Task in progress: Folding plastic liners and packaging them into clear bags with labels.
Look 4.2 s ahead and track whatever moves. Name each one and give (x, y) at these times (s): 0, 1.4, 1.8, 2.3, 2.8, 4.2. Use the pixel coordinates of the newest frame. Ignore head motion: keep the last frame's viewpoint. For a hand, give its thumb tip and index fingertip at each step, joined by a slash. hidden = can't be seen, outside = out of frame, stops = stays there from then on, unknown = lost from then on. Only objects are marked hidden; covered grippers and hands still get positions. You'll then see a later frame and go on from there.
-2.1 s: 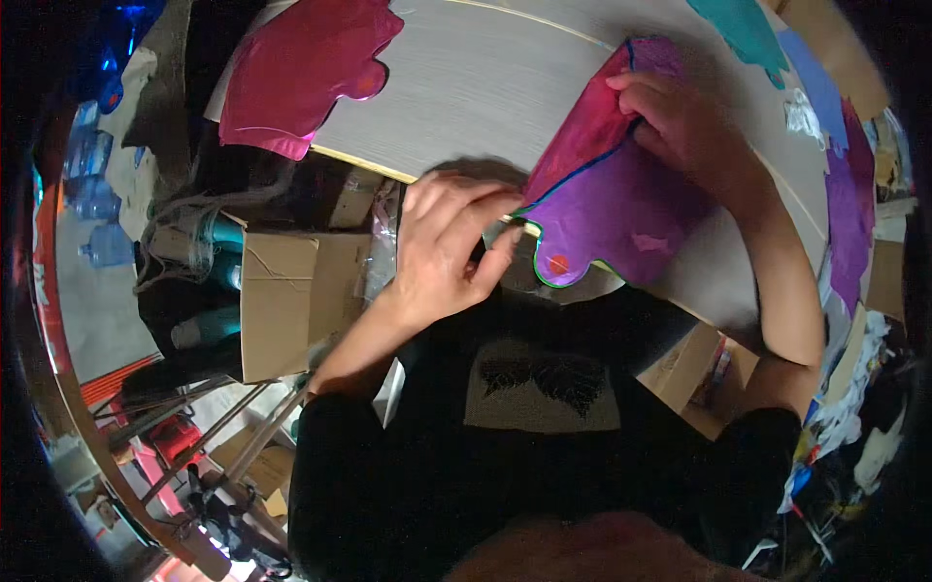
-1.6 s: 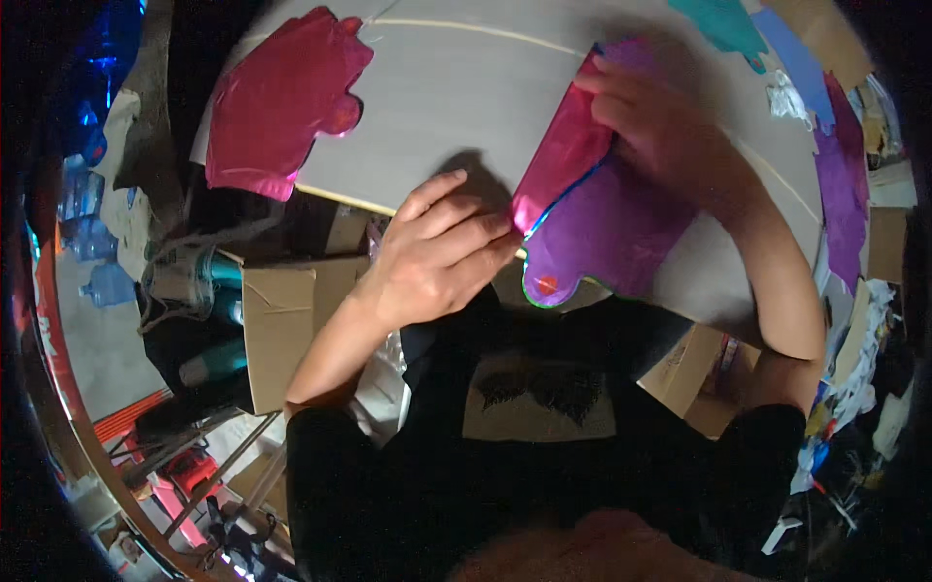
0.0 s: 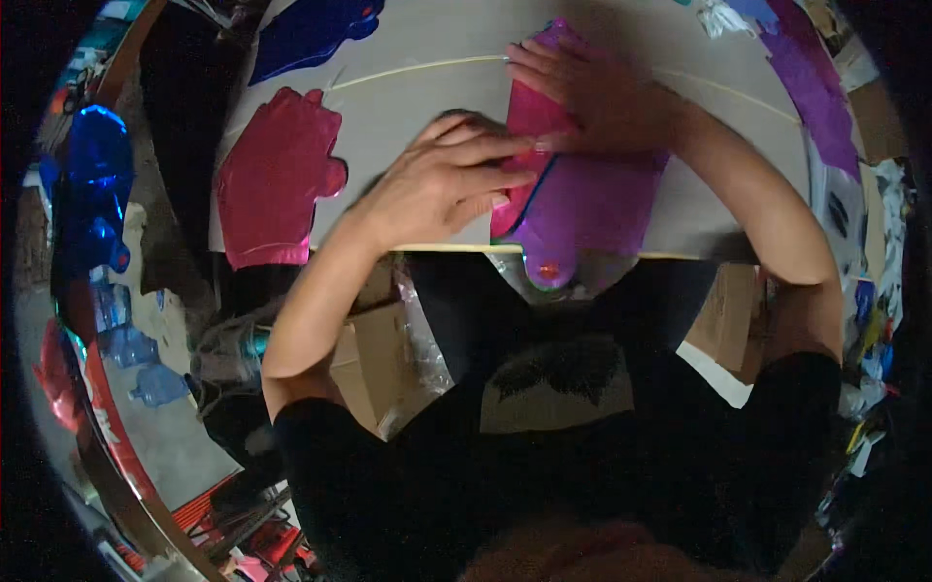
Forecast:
pink and purple foil liner bundle: (575, 163) (592, 161) (588, 161) (593, 160) (573, 164) (555, 161)
left hand: (501, 205)/(521, 182) (515, 188)/(558, 145) (508, 196)/(547, 153) (516, 196)/(567, 149) (519, 197)/(566, 152) (509, 214)/(550, 151)
right hand: (542, 145)/(516, 67) (653, 131)/(659, 109) (637, 120)/(641, 106) (652, 118)/(654, 109) (569, 95)/(553, 87) (595, 221)/(587, 109)

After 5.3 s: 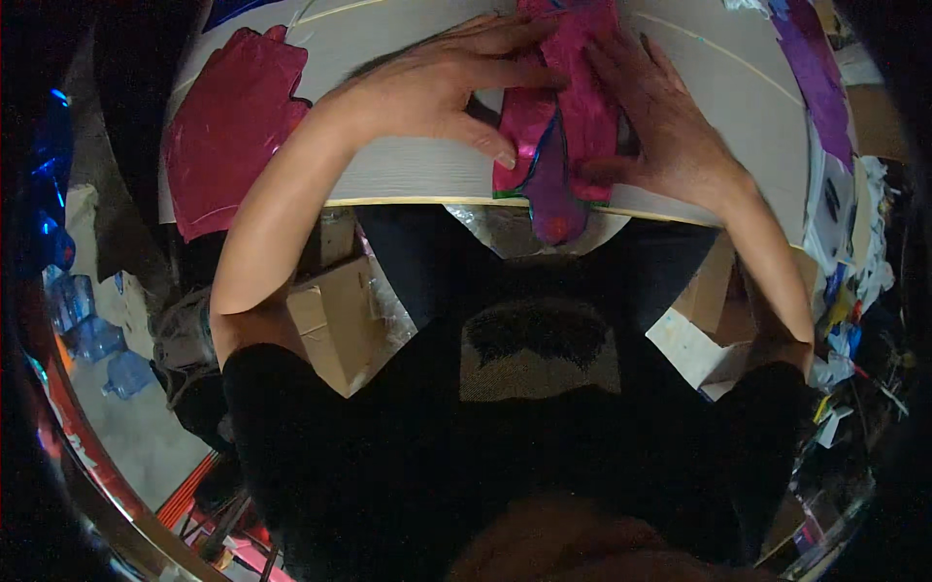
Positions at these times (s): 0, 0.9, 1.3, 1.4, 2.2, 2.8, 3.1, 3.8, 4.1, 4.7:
pink and purple foil liner bundle: (558, 109) (568, 101) (571, 95) (569, 101) (568, 106) (572, 102) (574, 91) (567, 92) (568, 94) (567, 130)
left hand: (498, 149)/(554, 78) (531, 167)/(564, 100) unknown
right hand: (593, 163)/(587, 44) (609, 146)/(580, 32) (607, 135)/(573, 23) (616, 153)/(583, 44) (598, 170)/(563, 52) (598, 167)/(564, 51) (606, 118)/(574, 11) (607, 123)/(569, 32) (639, 246)/(589, 181) (637, 231)/(574, 134)

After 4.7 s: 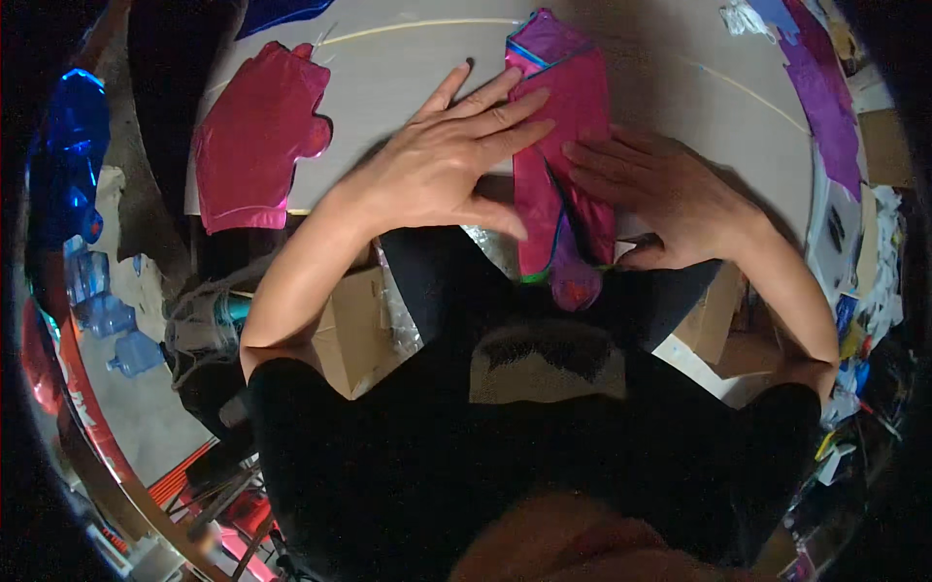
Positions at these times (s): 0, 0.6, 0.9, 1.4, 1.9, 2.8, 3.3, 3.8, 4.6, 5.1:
pink and purple foil liner bundle: (562, 157) (572, 181) (572, 177) (576, 112) (576, 107) (578, 115) (578, 112) (580, 111) (573, 110) (570, 109)
left hand: (514, 224)/(541, 121) (528, 233)/(545, 183) (521, 219)/(538, 180) (529, 200)/(532, 175) (534, 148)/(516, 121) (533, 132)/(514, 103) (554, 151)/(536, 104) (603, 203)/(599, 129) (581, 206)/(593, 126) (587, 204)/(597, 132)
right hand: (629, 257)/(568, 162) (638, 254)/(612, 194) (632, 243)/(614, 191) (624, 190)/(619, 175) (623, 162)/(630, 127) (610, 99)/(609, 76) (601, 102)/(601, 80) (633, 140)/(633, 91) (615, 210)/(609, 125) (614, 174)/(612, 105)

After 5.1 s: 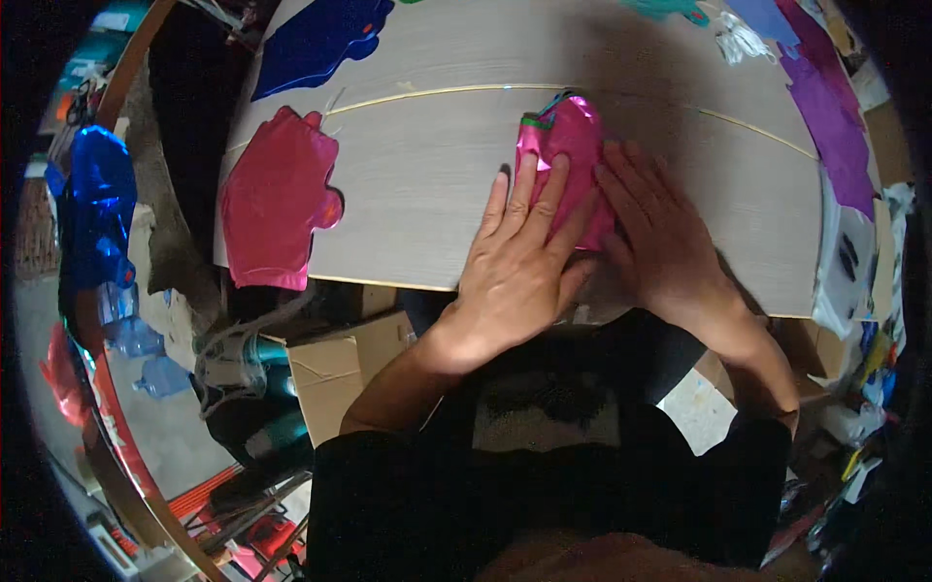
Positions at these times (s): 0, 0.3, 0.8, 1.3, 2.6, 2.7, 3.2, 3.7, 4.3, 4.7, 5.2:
pink and purple foil liner bundle: (562, 175) (565, 175) (565, 178) (561, 179) (583, 175) (590, 175) (600, 235) (592, 243) (596, 250) stops
left hand: (583, 269)/(589, 197) (576, 246)/(574, 181) (548, 198)/(531, 132) (545, 137)/(520, 107) (541, 195)/(566, 157) (544, 188)/(576, 171) (553, 296)/(581, 253) (552, 309)/(573, 273) (565, 300)/(569, 287) (560, 304)/(565, 295) (557, 306)/(567, 299)
right hand: (609, 236)/(603, 167) (614, 230)/(605, 163) (609, 232)/(606, 167) (609, 231)/(602, 164) (637, 174)/(607, 126) (639, 154)/(602, 126) (654, 294)/(638, 258) (664, 315)/(645, 270) (662, 312)/(648, 287) (661, 318)/(648, 301) (659, 316)/(643, 302)

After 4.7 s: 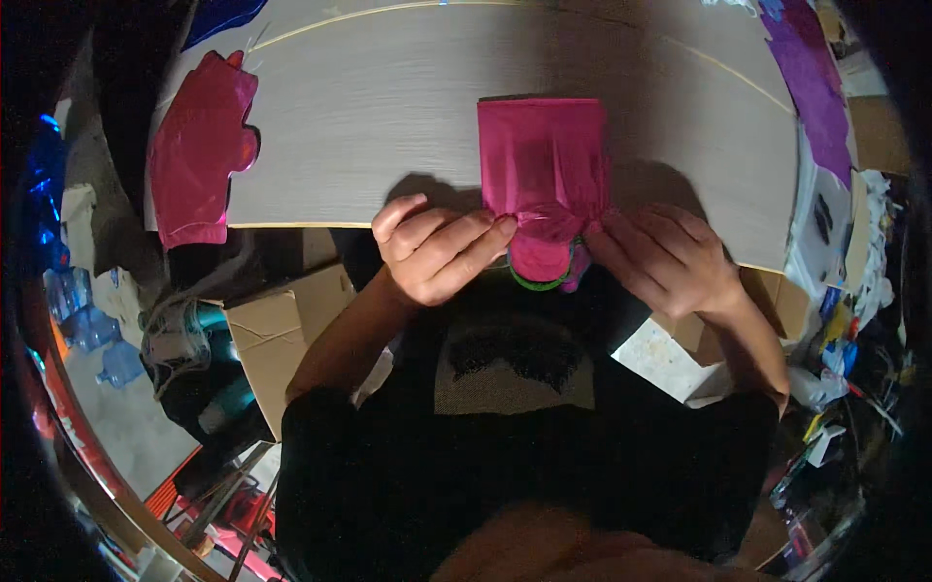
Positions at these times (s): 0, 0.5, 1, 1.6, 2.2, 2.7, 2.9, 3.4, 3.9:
pink and purple foil liner bundle: (543, 182) (541, 180) (532, 174) (526, 168) (556, 173) stops
left hand: (502, 239)/(507, 228) (498, 241)/(509, 232) (486, 237)/(497, 236) (472, 230)/(476, 232) (485, 160)/(476, 154) (516, 160)/(482, 122) (509, 157)/(474, 109) (512, 194)/(485, 149) (506, 207)/(480, 162)
right hand: (618, 258)/(604, 237) (616, 255)/(599, 238) (612, 255)/(594, 239) (588, 265)/(578, 242) (613, 239)/(597, 228) stops

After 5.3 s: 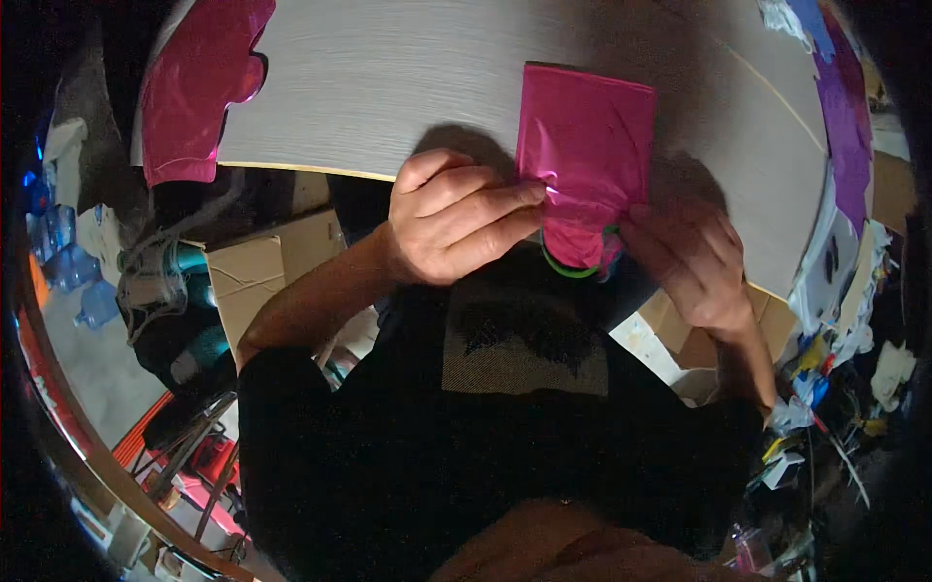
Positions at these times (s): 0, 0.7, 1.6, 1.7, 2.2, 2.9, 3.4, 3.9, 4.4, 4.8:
pink and purple foil liner bundle: (585, 160) (576, 141) (581, 131) (582, 126) (596, 143) (572, 143) (586, 139) (330, 44) (522, 85) (595, 95)
cardboard label card: hidden hidden hidden hidden hidden (881, 315) (862, 299) (614, 156) (641, 200) (641, 200)
left hand: (522, 231)/(527, 212) (537, 211)/(535, 197) (564, 232)/(591, 196) (563, 230)/(588, 198) (550, 227)/(570, 212) (535, 197)/(538, 186) (539, 181)/(558, 163) (240, 98)/(255, 81) (420, 44)/(452, 30) (553, 34)/(564, 31)
right hand: (648, 254)/(637, 234) (643, 204)/(647, 201) (645, 236)/(640, 200) (640, 243)/(624, 205) (604, 249)/(598, 224) (823, 262)/(846, 239) (858, 336)/(867, 330) (579, 73)/(557, 32) (652, 11)/outside (624, 78)/(592, 41)

